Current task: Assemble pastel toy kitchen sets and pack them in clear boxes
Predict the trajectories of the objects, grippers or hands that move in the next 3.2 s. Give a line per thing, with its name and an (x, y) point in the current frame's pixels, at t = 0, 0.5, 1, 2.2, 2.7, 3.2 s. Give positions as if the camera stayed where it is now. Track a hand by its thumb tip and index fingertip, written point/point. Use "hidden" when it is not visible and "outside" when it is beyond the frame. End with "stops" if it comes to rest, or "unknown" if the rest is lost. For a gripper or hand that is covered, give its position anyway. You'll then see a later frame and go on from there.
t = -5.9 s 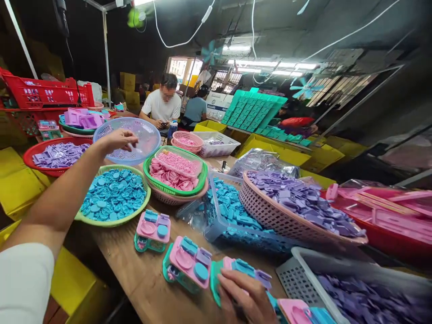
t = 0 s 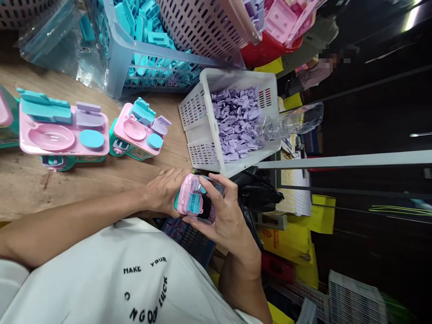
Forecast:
clear plastic cover: (205, 200) (202, 199) (199, 200) (194, 199) (195, 201) (198, 202)
right hand: (185, 215)/(200, 179) (186, 217)/(198, 179) (189, 215)/(186, 178) (188, 212)/(177, 177) (184, 214)/(190, 171) (187, 214)/(188, 173)

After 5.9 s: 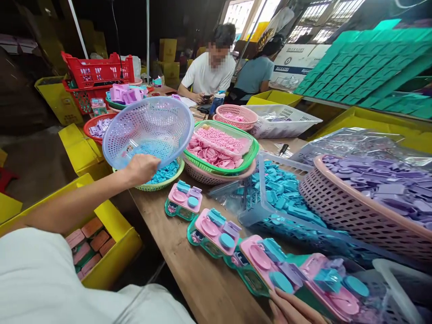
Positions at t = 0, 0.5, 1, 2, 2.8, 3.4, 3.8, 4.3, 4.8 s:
pink and teal toy kitchen: (267, 266) (267, 266) (267, 266) outside outside outside stops
light blue round basket: (149, 133) (152, 137) (203, 155) hidden hidden hidden hidden hidden hidden
left hand: (153, 166)/(154, 168) (152, 152)/(149, 160) outside outside/(331, 315) outside/(316, 321) outside/(315, 321) outside/(315, 322) outside outside

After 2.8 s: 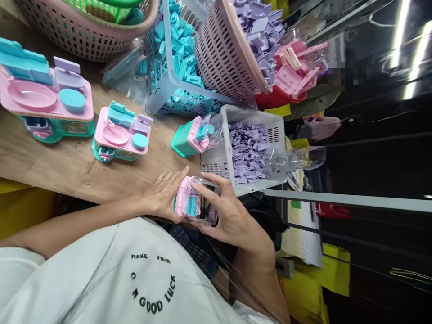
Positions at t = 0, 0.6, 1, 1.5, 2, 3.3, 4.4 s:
clear plastic cover: (204, 202) (202, 202) (201, 202) (198, 201) (199, 202) (196, 201) (193, 199)
left hand: (184, 220)/(191, 167) (183, 218)/(190, 167) (183, 219)/(190, 168) (184, 219)/(191, 169) (184, 219)/(191, 170) (185, 222)/(190, 175) (185, 219)/(191, 179)
right hand: (192, 218)/(191, 185) (190, 220)/(191, 186) (188, 217)/(189, 185) (189, 218)/(183, 182) (189, 218)/(184, 190) (185, 221)/(181, 184) (184, 222)/(177, 181)

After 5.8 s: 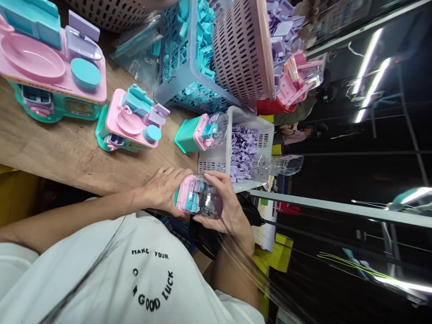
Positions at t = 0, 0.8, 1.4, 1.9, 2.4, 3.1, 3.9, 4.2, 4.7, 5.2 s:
clear plastic cover: (206, 197) (201, 198) (202, 200) (203, 201) (202, 200) (197, 197) (200, 198) stops
right hand: (190, 216)/(200, 176) (186, 213)/(191, 178) (188, 213)/(190, 180) (188, 213)/(190, 181) (187, 213)/(187, 180) (188, 211)/(183, 174) (190, 211)/(193, 176) (189, 210)/(192, 176) (190, 211)/(191, 179) (189, 212)/(188, 177)

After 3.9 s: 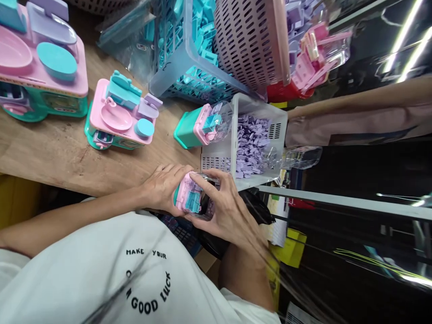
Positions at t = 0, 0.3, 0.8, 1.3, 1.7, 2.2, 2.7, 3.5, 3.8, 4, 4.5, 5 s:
pink and teal toy kitchen: (188, 193) (188, 193) (189, 196) (188, 196) (189, 195) (189, 193) (180, 173) (190, 164) (195, 159) (202, 156) stops
pink and teal toy kitchen: (124, 113) (124, 113) (124, 113) (124, 113) (124, 113) (124, 113) (124, 113) (124, 113) (124, 113) (124, 113) (126, 122) (147, 163)
clear plastic cover: (203, 196) (203, 195) (203, 199) (201, 198) (200, 196) (200, 194) (196, 177) (205, 163) (210, 156) (215, 155) stops
clear plastic cover: hidden hidden hidden hidden hidden hidden hidden hidden hidden (192, 241) (170, 189) (169, 189)
left hand: (184, 210)/(194, 174) (185, 209)/(194, 175) (183, 212)/(193, 175) (182, 211)/(193, 174) (183, 210)/(193, 175) (184, 211)/(192, 172) (175, 190)/(185, 160) unknown
right hand: (189, 211)/(191, 174) (188, 211)/(189, 175) (190, 212)/(189, 178) (188, 212)/(185, 176) (189, 211)/(183, 175) (187, 211)/(183, 171) (188, 190)/(211, 172) unknown

